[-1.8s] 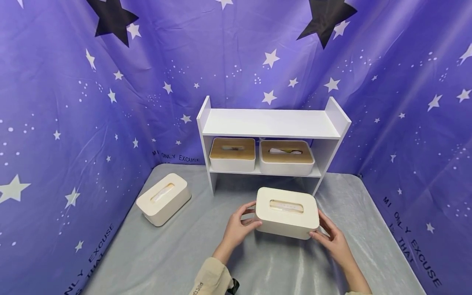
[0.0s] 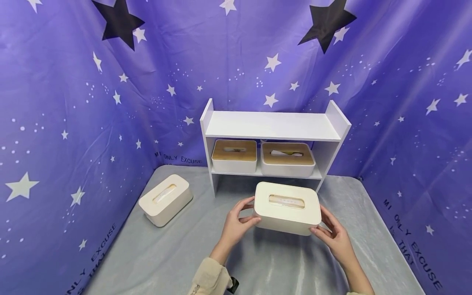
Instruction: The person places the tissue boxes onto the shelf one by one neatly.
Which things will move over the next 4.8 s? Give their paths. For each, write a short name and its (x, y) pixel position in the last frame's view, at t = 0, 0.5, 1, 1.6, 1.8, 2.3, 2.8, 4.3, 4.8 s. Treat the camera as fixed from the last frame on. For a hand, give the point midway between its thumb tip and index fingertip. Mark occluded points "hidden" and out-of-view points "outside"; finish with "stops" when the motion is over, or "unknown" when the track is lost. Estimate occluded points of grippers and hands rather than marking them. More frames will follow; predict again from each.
cream tissue box: (287, 208) (286, 207) (284, 205) (282, 202) (282, 202) (279, 200) (280, 201) (275, 191) (271, 187)
left hand: (262, 208) (261, 207) (258, 205) (255, 204) (254, 203) (252, 202) (252, 203) (245, 195) (243, 191)
right hand: (320, 217) (320, 216) (318, 213) (317, 211) (317, 210) (314, 207) (315, 208) (312, 198) (309, 194)

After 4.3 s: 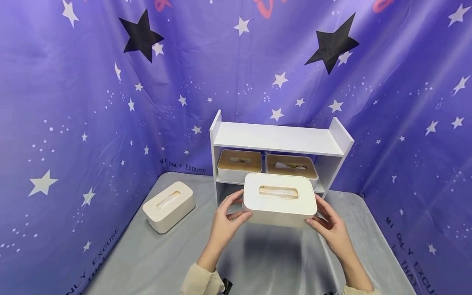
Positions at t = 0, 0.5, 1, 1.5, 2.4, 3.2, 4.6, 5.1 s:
cream tissue box: (280, 200) (276, 196) (272, 186) (273, 180) (272, 169) (268, 158) (259, 134) (257, 131)
left hand: (251, 202) (249, 198) (243, 187) (244, 181) (242, 169) (239, 158) (233, 129) (232, 131)
right hand: (315, 208) (313, 204) (308, 193) (308, 186) (307, 172) (305, 160) (291, 132) (288, 130)

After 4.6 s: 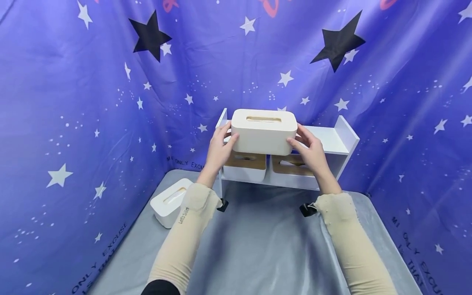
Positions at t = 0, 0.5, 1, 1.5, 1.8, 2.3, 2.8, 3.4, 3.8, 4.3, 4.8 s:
cream tissue box: (263, 132) (262, 129) (258, 126) (257, 124) stops
left hand: (238, 126) (238, 129) (237, 130) (236, 133) (233, 133) (232, 135) (222, 141) (215, 148) (211, 151) (206, 154) (200, 162)
right hand: (295, 130) (292, 128) (290, 129) (286, 129) (285, 129) (287, 131) (290, 136) (280, 143) (274, 147) (265, 155) (253, 166)

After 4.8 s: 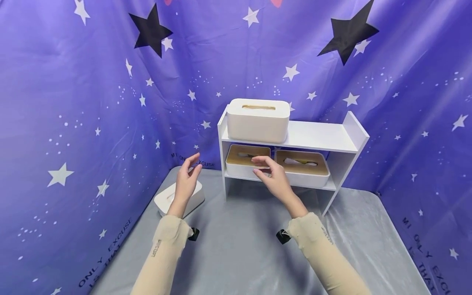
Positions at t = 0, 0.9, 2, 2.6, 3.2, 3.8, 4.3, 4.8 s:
cream tissue box: (179, 199) (179, 199) (180, 198) (180, 199) (188, 202) (197, 205) (208, 209) (214, 211)
left hand: (201, 160) (191, 177) (165, 196) (161, 206) (168, 204) (178, 205) (189, 207) (195, 210)
right hand: (256, 165) (247, 180) (246, 192) (247, 195) (245, 200) (243, 205) (242, 210) (241, 214)

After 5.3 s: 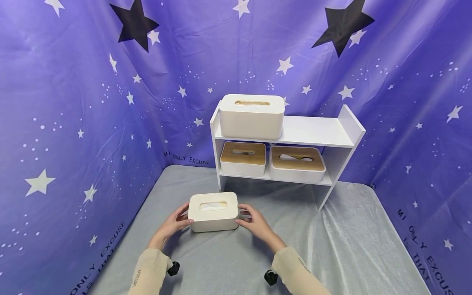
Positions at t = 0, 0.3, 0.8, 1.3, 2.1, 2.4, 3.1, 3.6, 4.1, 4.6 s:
cream tissue box: (213, 212) (215, 213) (218, 213) (221, 214) (227, 215) (228, 215) (234, 212) (237, 209) (243, 207) (251, 205)
left hand: (194, 212) (196, 213) (199, 215) (202, 216) (208, 216) (210, 215) (215, 212) (217, 209) (223, 206) (229, 203)
right hand: (241, 214) (242, 215) (245, 216) (247, 217) (252, 216) (255, 217) (261, 215) (265, 213) (273, 211) (282, 210)

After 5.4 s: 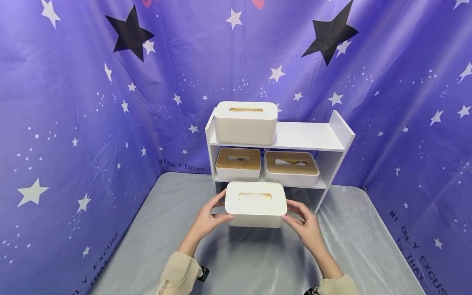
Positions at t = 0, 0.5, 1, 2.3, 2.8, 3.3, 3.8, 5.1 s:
cream tissue box: (256, 204) (265, 199) (273, 194) (284, 180) (292, 174) (300, 167) (305, 160) (315, 147)
left hand: (232, 204) (240, 198) (247, 193) (256, 179) (262, 173) (269, 166) (273, 159) (285, 145)
right hand: (288, 210) (299, 205) (309, 201) (325, 189) (334, 184) (344, 178) (350, 172) (359, 153)

